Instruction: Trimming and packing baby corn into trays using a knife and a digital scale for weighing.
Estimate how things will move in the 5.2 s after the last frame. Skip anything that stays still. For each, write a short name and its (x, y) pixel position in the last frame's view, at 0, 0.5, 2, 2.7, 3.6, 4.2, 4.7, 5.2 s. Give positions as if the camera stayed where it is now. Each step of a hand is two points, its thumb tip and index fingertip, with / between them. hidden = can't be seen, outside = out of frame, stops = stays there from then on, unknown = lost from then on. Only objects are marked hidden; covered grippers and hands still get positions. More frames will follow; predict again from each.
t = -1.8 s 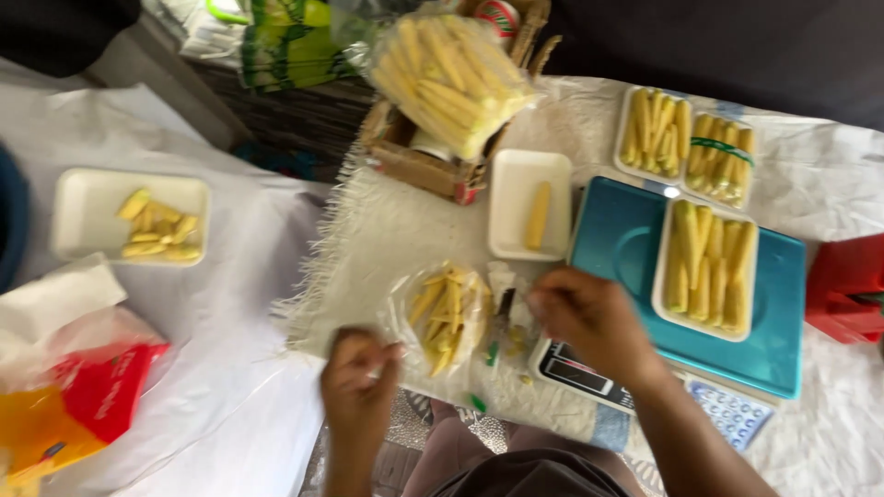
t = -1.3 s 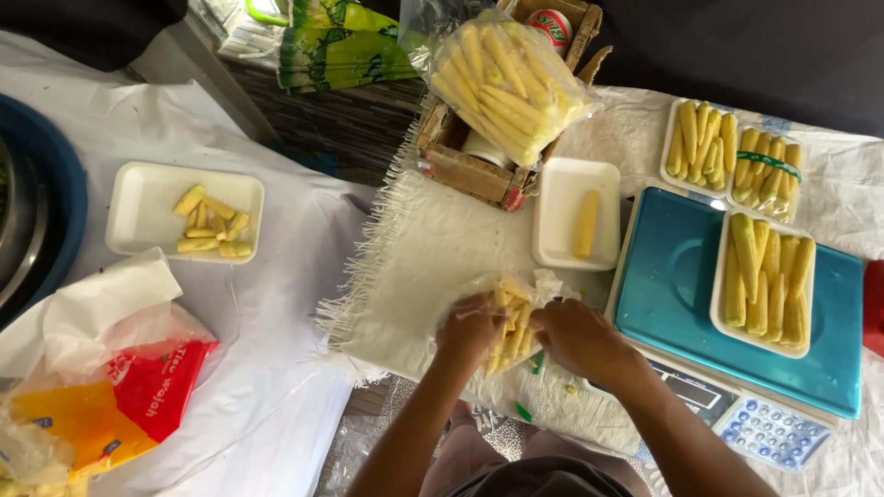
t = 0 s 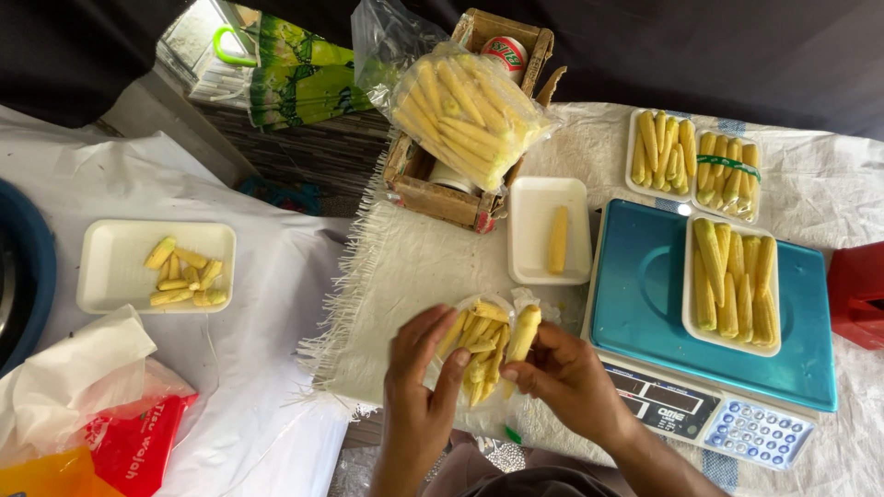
slim pale baby corn: (519, 348) (478, 349) (504, 369) (510, 363) (497, 355) (508, 364) (509, 367) (511, 373)
green-handled knife: hidden (536, 335) (598, 404) (566, 391) (538, 342) stops
left hand: (462, 353)/(454, 313) (467, 335)/(494, 309) (521, 375)/(527, 354) (532, 371)/(533, 346) (492, 345)/(511, 329) (514, 366)/(516, 348) (524, 368)/(527, 357) (533, 381)/(535, 363)
right hand: (502, 373)/(504, 362) (532, 367)/(533, 388) (606, 443)/(581, 362) (563, 403)/(543, 332) (531, 357)/(551, 323) (543, 357)/(529, 335) (554, 368)/(539, 348) (568, 341)/(562, 346)

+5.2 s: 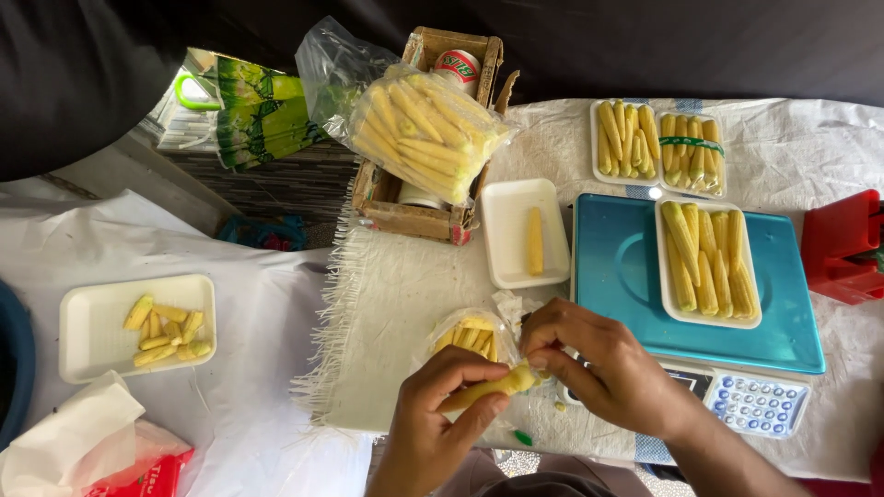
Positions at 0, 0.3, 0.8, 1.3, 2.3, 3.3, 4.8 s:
slim pale baby corn: (483, 391) (489, 382) (488, 378) (517, 361) (626, 370) (679, 382) (690, 306)
small corn stem trimming: (536, 373) (548, 357) (540, 373) hidden hidden hidden hidden
left hand: (505, 396)/(506, 378) (490, 379)/(497, 362) (478, 361)/(503, 357) (525, 369)/(520, 357) (611, 372)/(609, 382) (538, 417)/(490, 380) (700, 323)/(689, 313)
right hand: (534, 352)/(530, 357) (545, 356)/(544, 355) (537, 346)/(512, 335) (531, 364)/(531, 351) (636, 345)/(627, 343) (690, 351)/(678, 351) (710, 358)/(712, 368)

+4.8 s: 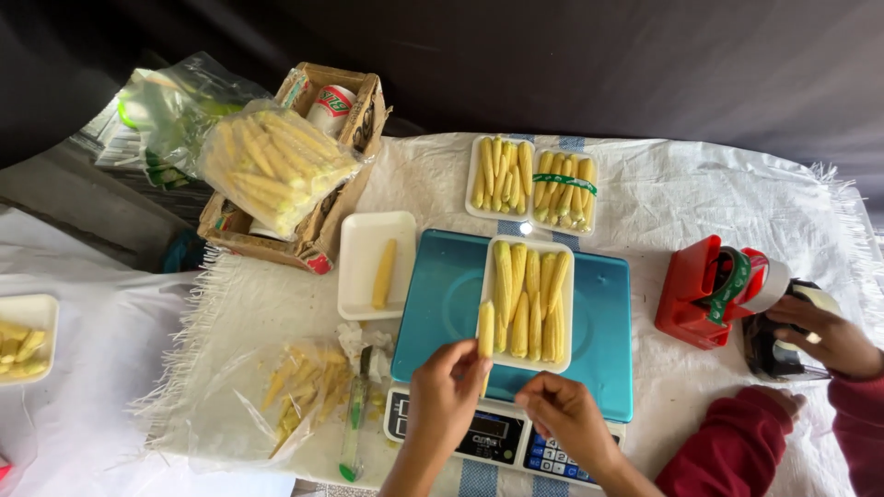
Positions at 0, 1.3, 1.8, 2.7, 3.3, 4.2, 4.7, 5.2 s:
slim pale baby corn: (485, 345) (461, 359) (552, 371) (518, 366) (561, 282) (529, 321) (507, 315) (507, 315)
left hand: (488, 363)/(487, 351) (469, 379)/(464, 357) (553, 390)/(557, 375) (510, 390)/(510, 376) (530, 435)/(518, 451) (486, 430)/(491, 461) (464, 434)/(471, 459) (368, 392)/(364, 385)
right hand: (520, 397)/(521, 408) (633, 390)/(621, 380) (598, 371)/(583, 364) (689, 361)/(696, 359) (556, 275)/(574, 261) (532, 320)/(518, 316) (631, 307)/(626, 298) (822, 357)/(819, 351)

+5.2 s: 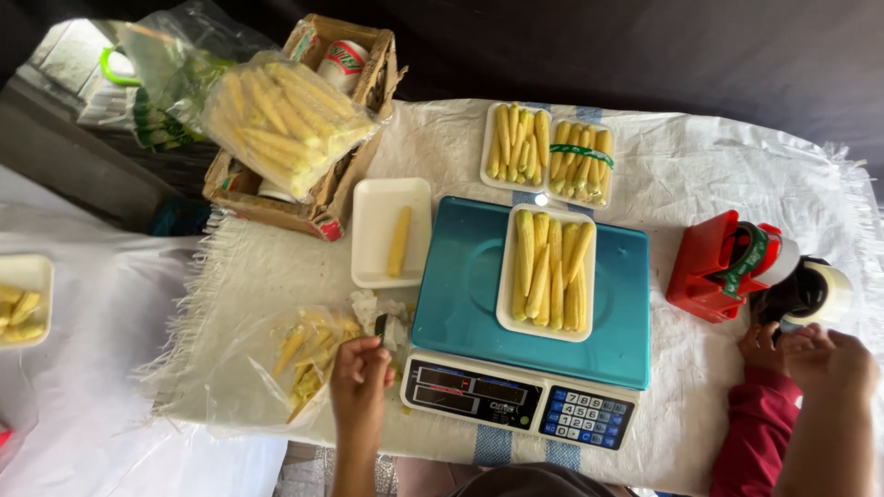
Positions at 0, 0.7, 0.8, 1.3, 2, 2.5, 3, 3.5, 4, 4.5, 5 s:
thick yellow baby corn: (399, 242) (399, 242) (399, 242) (399, 242) (399, 242) (399, 242) (388, 245) (494, 297) (584, 294) (588, 288) (578, 300)
white foam tray filled with baby corn: (547, 272) (542, 271) (537, 268) (522, 275) stops
left hand: (386, 356)/(382, 349) (496, 288)/(494, 276) (491, 287)/(492, 272) (473, 291)/(472, 275) (202, 319)/(233, 353) (198, 371)/(204, 350) (137, 382)/(151, 365) (377, 352)/(389, 334) (532, 273)/(530, 272) (540, 260)/(536, 264) (538, 272)/(530, 269)
right hand: (824, 330)/(822, 325) (583, 311)/(578, 301) (579, 312)/(574, 301) (566, 319)/(567, 310) (653, 297)/(659, 345) (435, 271)/(433, 247) (386, 238)/(388, 213) (491, 291)/(521, 245) (583, 304)/(584, 281) (588, 297)/(587, 279) (578, 306)/(585, 290)

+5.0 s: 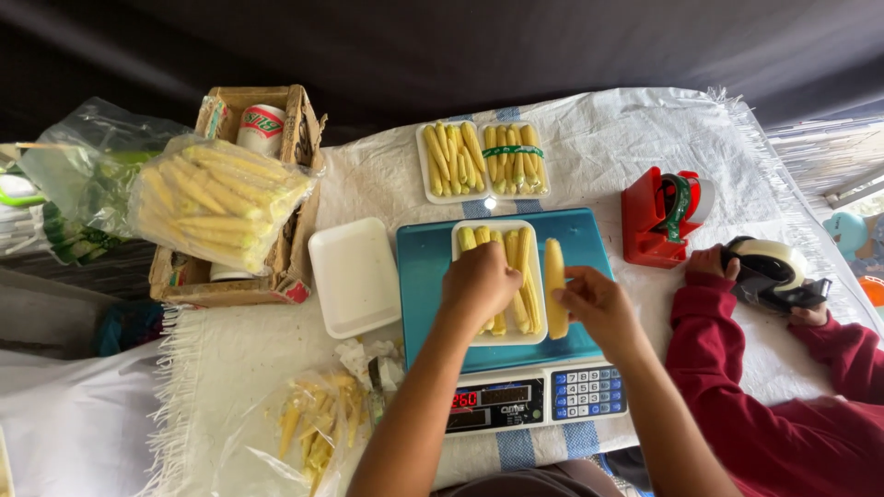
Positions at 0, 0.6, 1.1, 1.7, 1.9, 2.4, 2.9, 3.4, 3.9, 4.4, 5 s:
slim pale baby corn: hidden (430, 295) (457, 283) hidden hidden hidden hidden hidden hidden hidden hidden
thick yellow baby corn: (555, 289) (513, 290) (510, 284) (546, 353) (534, 359) (526, 348) (527, 332) (527, 323) (528, 316) (548, 309) (552, 261)
left hand: (513, 275)/(504, 273) (419, 275)/(408, 282) (445, 262)/(433, 267) (502, 268)/(504, 257) (510, 288)/(527, 254) (519, 300)/(529, 254) (522, 293)/(526, 252) (524, 293)/(527, 250) (522, 293)/(529, 249) (525, 294)/(528, 250) (511, 254)/(519, 239)
right hand: (557, 294)/(559, 277) (510, 300)/(519, 271) (502, 315)/(524, 260) (559, 370)/(547, 345) (545, 386)/(543, 354) (530, 375)/(534, 343) (531, 355)/(536, 331) (509, 346)/(529, 321) (523, 349)/(539, 325) (563, 324)/(571, 303) (571, 229)/(573, 229)

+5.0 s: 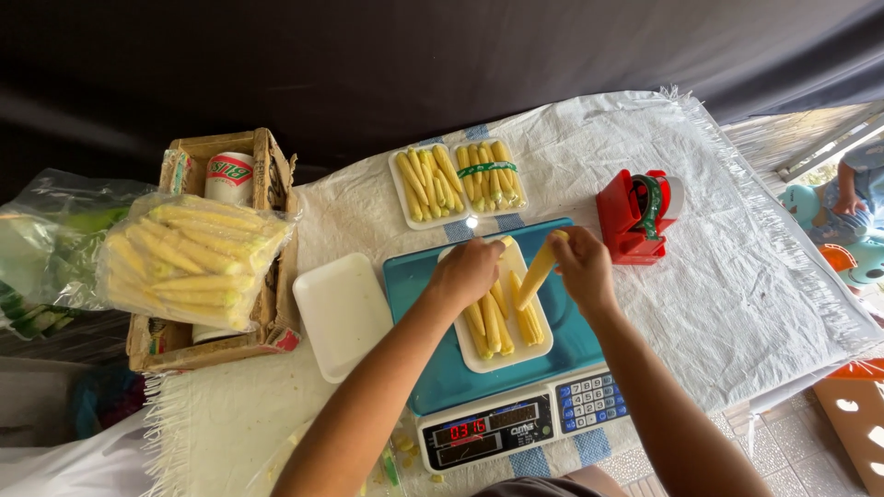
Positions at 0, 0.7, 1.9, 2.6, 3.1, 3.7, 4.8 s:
slim pale baby corn: hidden (462, 242) (470, 243) (472, 243) (486, 248) (501, 255) (492, 246)
thick yellow baby corn: (539, 271) (511, 282) stops
tapered yellow baby corn: (530, 315) (534, 319) (553, 331) (551, 350) (536, 341) (539, 341) (515, 323)
left hand: (497, 268)/(503, 252) (466, 243)/(460, 226) (466, 244)/(461, 225) (481, 265)/(479, 251) (498, 279)/(492, 257) (501, 300)/(503, 274) (499, 306)/(497, 257)
right hand: (552, 237)/(554, 236) (519, 322)/(529, 286) (507, 288)/(522, 273) (559, 367)/(556, 342) (543, 355)/(540, 331) (551, 351)/(547, 331) (506, 335)/(515, 315)

